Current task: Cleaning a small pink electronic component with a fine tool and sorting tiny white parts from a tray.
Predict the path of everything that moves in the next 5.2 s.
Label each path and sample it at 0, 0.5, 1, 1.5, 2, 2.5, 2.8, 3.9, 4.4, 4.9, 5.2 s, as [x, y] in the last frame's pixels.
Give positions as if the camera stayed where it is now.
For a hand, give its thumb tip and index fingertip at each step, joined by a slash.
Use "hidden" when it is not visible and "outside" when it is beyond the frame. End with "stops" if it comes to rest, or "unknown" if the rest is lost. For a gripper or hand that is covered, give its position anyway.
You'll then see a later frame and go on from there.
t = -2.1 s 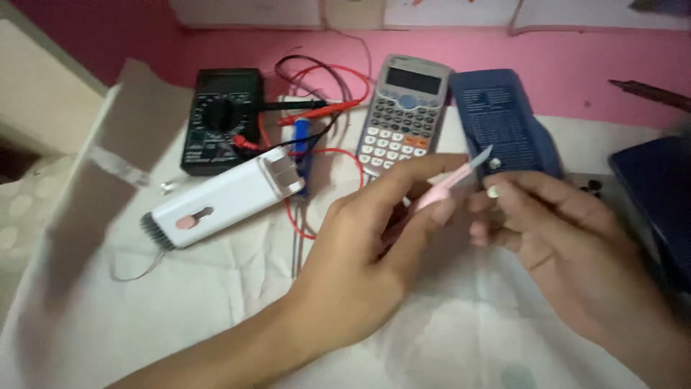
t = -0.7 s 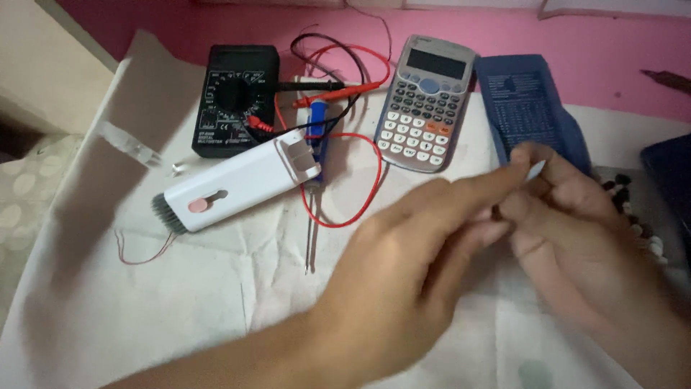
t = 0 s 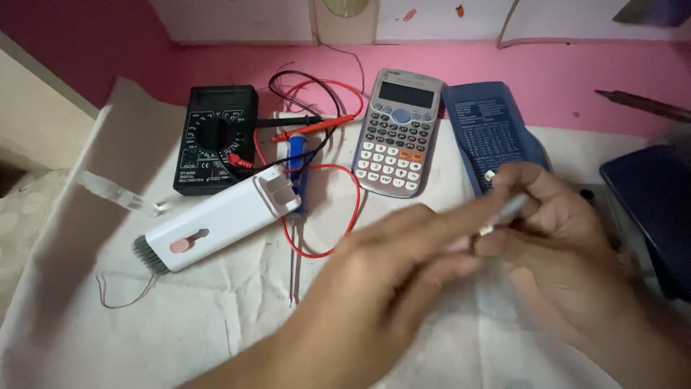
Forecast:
pink cleaning pen with grey tip: [462, 242] [445, 239] [436, 234] [438, 232] [443, 233] [416, 194] [441, 224] [456, 239] [459, 241] [450, 232] [455, 235]
small white calculator key: [486, 229] [473, 228] [460, 228] [467, 223] [462, 229] [468, 201] hidden hidden [480, 231] [482, 218] hidden
left hand: [474, 264]/[498, 197] [461, 254]/[502, 190] [449, 250]/[485, 193] [450, 245]/[490, 185] [457, 248]/[496, 187] [437, 210]/[449, 139] [459, 239]/[481, 172] [476, 255]/[508, 187] [484, 263]/[508, 189] [477, 253]/[488, 187] [480, 258]/[493, 186]
right hand: [479, 242]/[496, 186] [471, 232]/[483, 170] [467, 235]/[468, 182] [470, 231]/[478, 173] [468, 230]/[487, 173] [480, 209]/[462, 189] [488, 202]/[474, 188] [485, 234]/[500, 197] [464, 248]/[479, 221] [492, 236]/[489, 214] [469, 236]/[464, 223]

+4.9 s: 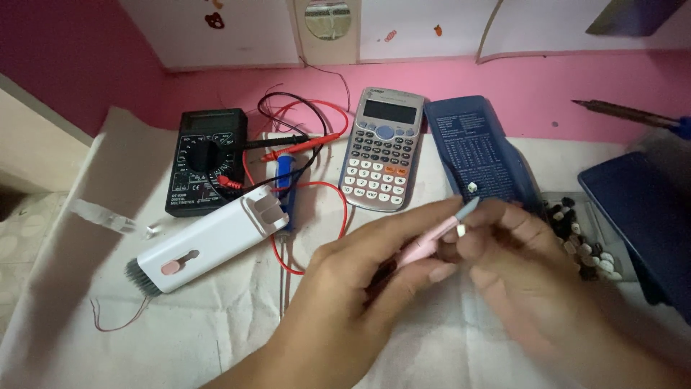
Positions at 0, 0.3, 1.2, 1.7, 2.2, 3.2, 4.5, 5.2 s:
pink cleaning pen with grey tip: [421, 247] [426, 250] [433, 257] [434, 257] [431, 254] [437, 260] [431, 254] [426, 248]
small white calculator key: [461, 230] hidden hidden [455, 237] [453, 234] hidden hidden [446, 236]
left hand: [446, 268]/[456, 204] [450, 272]/[460, 202] [456, 276]/[472, 212] [451, 273]/[464, 208] [450, 274]/[461, 207] [460, 275]/[477, 209] [458, 271]/[473, 208] [458, 266]/[461, 202]
right hand: [471, 247]/[468, 226] [452, 247]/[446, 235] [467, 242]/[459, 220] [464, 243]/[457, 233] [461, 241]/[450, 238] [465, 242]/[456, 227] [452, 240]/[447, 239] [453, 243]/[446, 239]

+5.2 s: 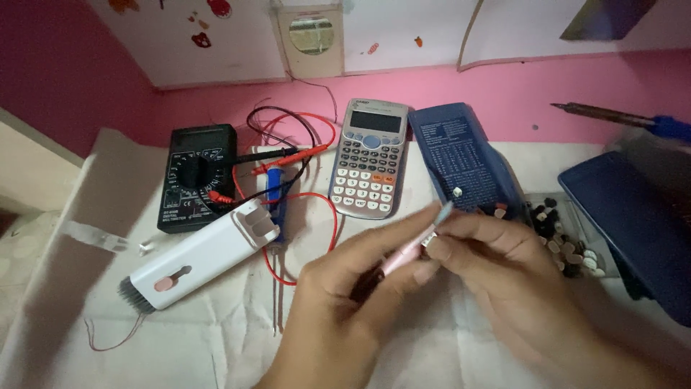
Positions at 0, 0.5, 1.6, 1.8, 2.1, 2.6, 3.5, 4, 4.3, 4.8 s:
pink cleaning pen with grey tip: [404, 254] [380, 237] [374, 234] [379, 236] [382, 234] [383, 236] [396, 253] [396, 254] [400, 260] [405, 266]
small white calculator key: [429, 240] [429, 229] [445, 212] [435, 216] [428, 219] [434, 218] [436, 224] [434, 234] stops
left hand: [434, 270]/[435, 208] [403, 247]/[406, 194] [373, 237]/[402, 208] [375, 240]/[409, 208] [379, 241]/[408, 211] [382, 239]/[417, 212] [412, 258]/[433, 219] [420, 262]/[429, 214] [425, 271]/[441, 216] [426, 277]/[442, 225]
right hand: [436, 247]/[429, 243] [440, 240]/[423, 222] [462, 201]/[423, 230] [444, 224]/[422, 232] [443, 233]/[411, 227] [448, 227]/[426, 212] [444, 233]/[431, 206] [443, 246]/[440, 232] [443, 246]/[451, 236] [436, 253]/[451, 243]

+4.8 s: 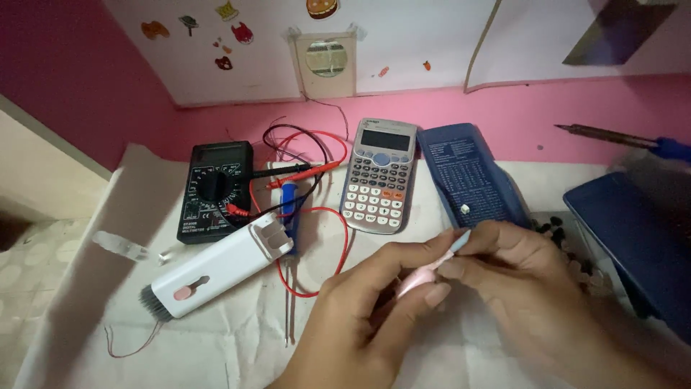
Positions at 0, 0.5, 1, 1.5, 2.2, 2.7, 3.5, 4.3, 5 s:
pink cleaning pen with grey tip: [419, 279] [413, 268] [409, 271] [399, 270] [387, 260] [408, 277] [399, 269] [403, 275] [408, 281]
left hand: [440, 290]/[454, 241] [435, 280]/[447, 236] [434, 281]/[443, 244] [421, 279]/[434, 238] [394, 265]/[416, 233] [420, 291]/[432, 241] [413, 281]/[419, 231] [418, 287]/[423, 238] [425, 295]/[428, 250]
right hand: [447, 268]/[461, 258] [448, 257]/[453, 234] [443, 261]/[446, 235] [450, 269]/[433, 241] [453, 262]/[435, 244] [449, 267]/[437, 255] [454, 264]/[451, 236] [450, 267]/[437, 250] [452, 262]/[431, 242]

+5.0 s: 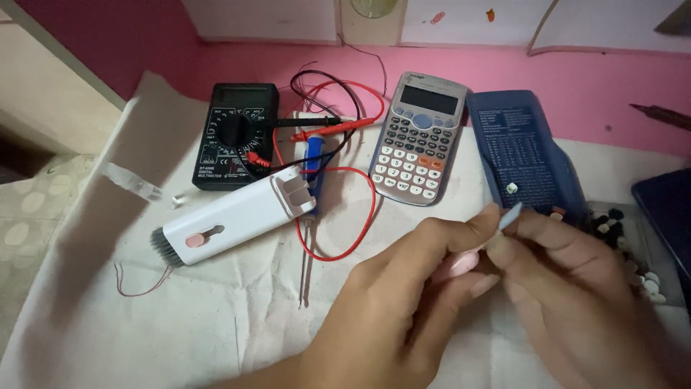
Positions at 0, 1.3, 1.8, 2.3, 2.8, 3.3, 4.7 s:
pink cleaning pen with grey tip: [461, 263] [464, 254] [417, 196] [421, 196] [416, 196] [418, 206] [433, 221]
small white calculator key: [491, 240] [479, 233] [539, 177] [523, 191] stops
left hand: [483, 281]/[491, 229] [490, 272]/[497, 232] [436, 211]/[438, 166] [436, 217]/[431, 174] [432, 214]/[428, 170] [437, 223]/[434, 176] [455, 238]/[455, 185]
right hand: [498, 245]/[476, 221] [492, 244]/[475, 221] [553, 185]/[558, 176] [673, 234]/[666, 238] [635, 254]/[666, 280] [663, 257]/[670, 293] [651, 286]/[632, 285]

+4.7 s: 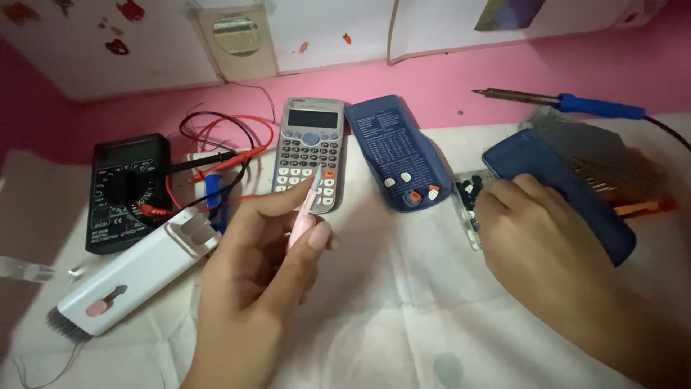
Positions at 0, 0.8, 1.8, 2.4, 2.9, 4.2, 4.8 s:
pink cleaning pen with grey tip: [301, 225] [297, 227] [298, 244] [323, 257] [323, 260] [331, 269] [334, 269]
small black calculator key: hidden hidden hidden [393, 216] [381, 239] [391, 247] [392, 248]
left hand: [319, 234]/[316, 190] [311, 238]/[310, 189] [316, 250]/[319, 215] [340, 265]/[347, 226] [337, 270]/[347, 219] [353, 278]/[355, 246] [357, 276]/[358, 247]
right hand: [506, 228]/[495, 231] [483, 209]/[470, 204] [398, 187]/[395, 195] [392, 235]/[391, 209] [392, 249]/[389, 230] [392, 254]/[400, 224] [394, 254]/[402, 225]

